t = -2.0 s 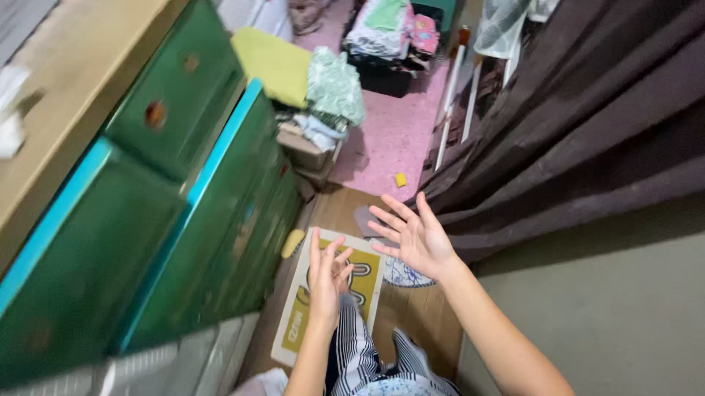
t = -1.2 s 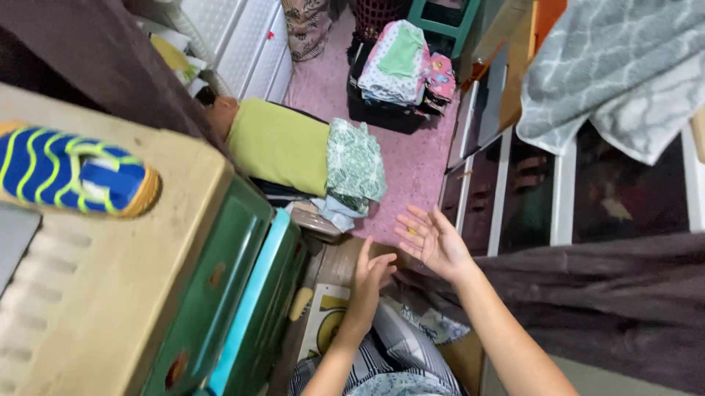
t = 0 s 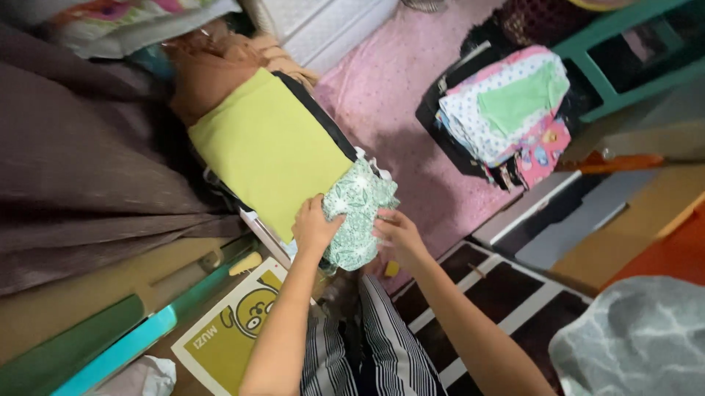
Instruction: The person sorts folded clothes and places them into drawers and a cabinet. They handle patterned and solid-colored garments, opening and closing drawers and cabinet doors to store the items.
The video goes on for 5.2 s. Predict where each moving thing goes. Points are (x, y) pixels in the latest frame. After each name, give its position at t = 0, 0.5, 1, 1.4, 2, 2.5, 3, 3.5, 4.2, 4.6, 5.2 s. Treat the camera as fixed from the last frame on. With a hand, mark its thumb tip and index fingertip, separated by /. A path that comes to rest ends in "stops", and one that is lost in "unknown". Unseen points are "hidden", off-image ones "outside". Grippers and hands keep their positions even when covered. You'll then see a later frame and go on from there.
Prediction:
light green and white patterned top: (357, 215) (362, 214) (393, 251) (371, 244) (367, 227) (370, 230) (388, 236) (363, 254) (324, 263) (289, 313) outside
lime green folded garment: (270, 152) (270, 152) (270, 152) (270, 152) (268, 154) (274, 152) (278, 153) (293, 164) stops
left hand: (345, 218)/(323, 196) (363, 219)/(349, 209) (391, 268)/(375, 234) (356, 244)/(337, 222) (258, 187)/(228, 193) (258, 181)/(235, 185) (255, 160)/(253, 162) (307, 210)/(272, 192) (298, 283)/(307, 264) (249, 334)/(263, 313) outside
right hand: (375, 222)/(381, 212) (373, 222)/(375, 218) (422, 238)/(401, 236) (399, 234)/(385, 232) (379, 210)/(380, 208) (383, 212)/(385, 210) (411, 222)/(415, 227) (383, 240)/(380, 233) (366, 235)/(363, 218) (314, 274)/(295, 289) (209, 374)/(185, 387)

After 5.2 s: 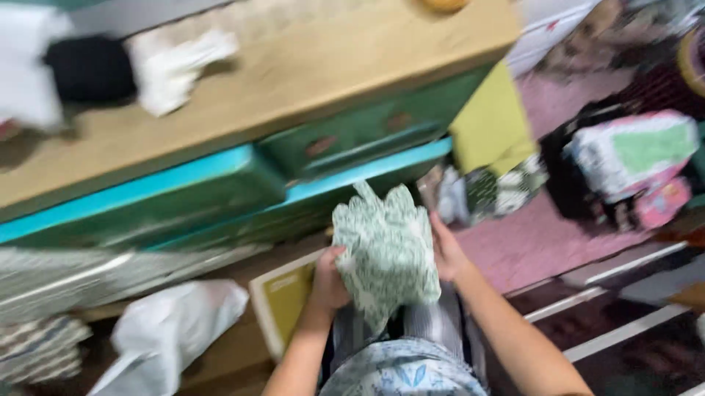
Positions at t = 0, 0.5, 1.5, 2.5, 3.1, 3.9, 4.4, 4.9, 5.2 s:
light green and white patterned top: (384, 251) (275, 291) (213, 350) outside outside outside outside outside outside
wide white plastic drawer: hidden outside outside outside (79, 234) (137, 274) (129, 289) stops
left hand: (345, 249)/(366, 247) (223, 297)/(251, 281) (153, 383)/(180, 369) outside outside outside outside outside outside
right hand: (431, 216)/(400, 226) (352, 220)/(331, 225) (269, 249)/(255, 259) outside outside outside outside outside outside

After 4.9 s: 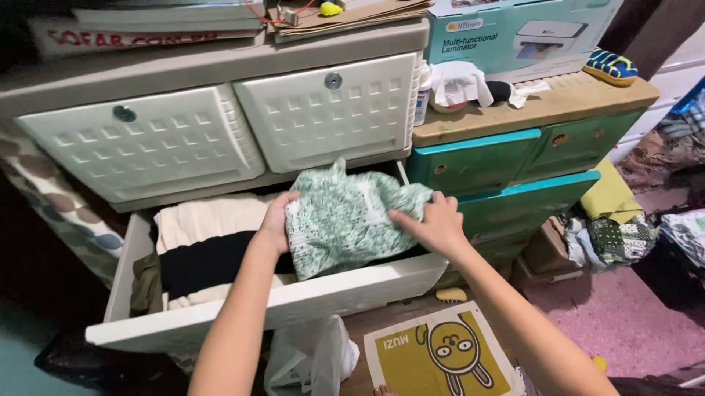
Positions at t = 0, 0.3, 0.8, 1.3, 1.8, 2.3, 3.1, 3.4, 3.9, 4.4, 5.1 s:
light green and white patterned top: (350, 220) (343, 217) (335, 227) (418, 230) stops
dark green patchwork bandana-print garment: (622, 239) (622, 239) (622, 239) (622, 239) (622, 239) (622, 239) (622, 239) (622, 235) (681, 231) (687, 233) (679, 236)
left hand: (301, 197)/(313, 201) (312, 210)/(296, 188) (356, 273)/(359, 215) (373, 220)/(358, 191) (573, 245)/(571, 212) (629, 234)/(616, 214) (603, 237)/(570, 237) (597, 242)/(580, 243) (704, 240)/(681, 243) outside (674, 195)/(667, 196)
right hand: (388, 218)/(418, 221) (377, 218)/(372, 186) (375, 262)/(358, 214) (409, 224)/(405, 200) (571, 239)/(579, 213) (657, 236)/(671, 221) (645, 232)/(669, 233) (640, 244)/(655, 250) (664, 272)/(648, 268) (687, 332)/(692, 334) outside/(690, 236)

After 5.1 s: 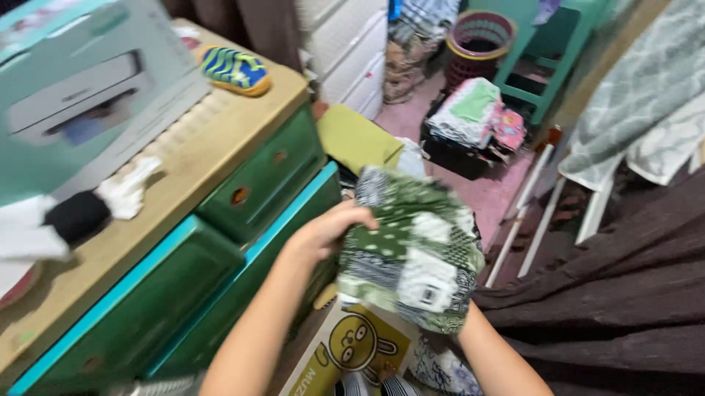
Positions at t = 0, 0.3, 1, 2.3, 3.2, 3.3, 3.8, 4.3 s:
dark green patchwork bandana-print garment: (410, 247) (356, 286) outside outside outside outside outside outside
left hand: (374, 228)/(378, 213) (281, 263)/(277, 254) outside outside outside outside outside outside
right hand: (446, 209)/(428, 216) (375, 210)/(355, 216) outside outside outside outside outside outside

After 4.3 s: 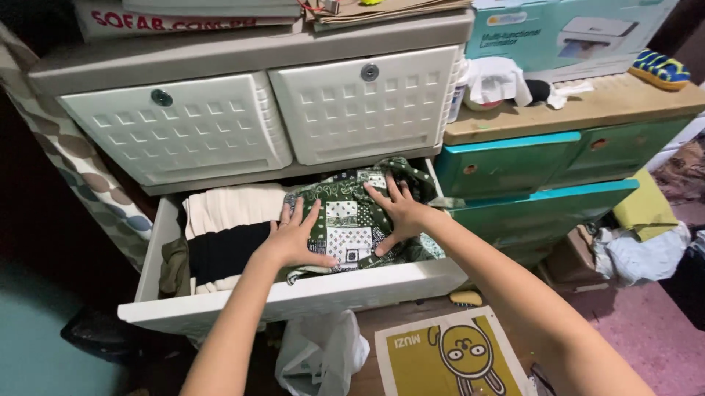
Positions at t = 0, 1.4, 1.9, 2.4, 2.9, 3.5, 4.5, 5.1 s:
wide white plastic drawer: (303, 297) (303, 297) (303, 297) (303, 297) (316, 304) (305, 237) (302, 207) (302, 207)
left hand: (341, 269)/(317, 203) (628, 292)/(617, 243) (661, 270)/(623, 221) (520, 266)/(478, 214) (293, 313)/(201, 292) (288, 230)/(192, 230) (297, 225)/(228, 215) (299, 284)/(309, 276)
right hand: (376, 261)/(367, 186) (627, 283)/(657, 255) (639, 262)/(660, 232) (500, 260)/(500, 197) (366, 298)/(361, 254) (356, 216)/(374, 175) (361, 210)/(395, 173) (379, 269)/(361, 266)

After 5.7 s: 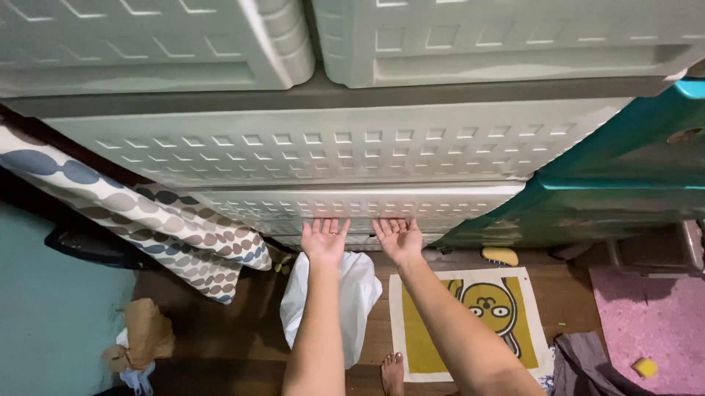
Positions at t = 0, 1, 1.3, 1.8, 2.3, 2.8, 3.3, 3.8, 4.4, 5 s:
wide white plastic drawer: (352, 205) (350, 267) (348, 276) (348, 220) (353, 199) (347, 223) (347, 223) hidden hidden hidden
wide white plastic drawer: (358, 228) (358, 228) (358, 228) (358, 228) (358, 228) (358, 228) (358, 240) (356, 255) (357, 283) (444, 296)
left hand: (302, 220)/(316, 213) (300, 280)/(314, 278) (260, 303)/(275, 303) (263, 221)/(273, 227) (267, 206)/(294, 207) (325, 240)/(336, 241) (324, 238)/(338, 232) (327, 266)/(341, 265) (332, 297)/(347, 296) (546, 282)/(551, 283)
right hand: (415, 221)/(399, 217) (423, 287)/(404, 280) (486, 285)/(442, 282) (476, 225)/(439, 235) (470, 199)/(437, 211) (410, 237)/(386, 232) (406, 237)/(386, 234) (410, 267)/(392, 267) (423, 299)/(394, 294) (665, 339)/(613, 310)

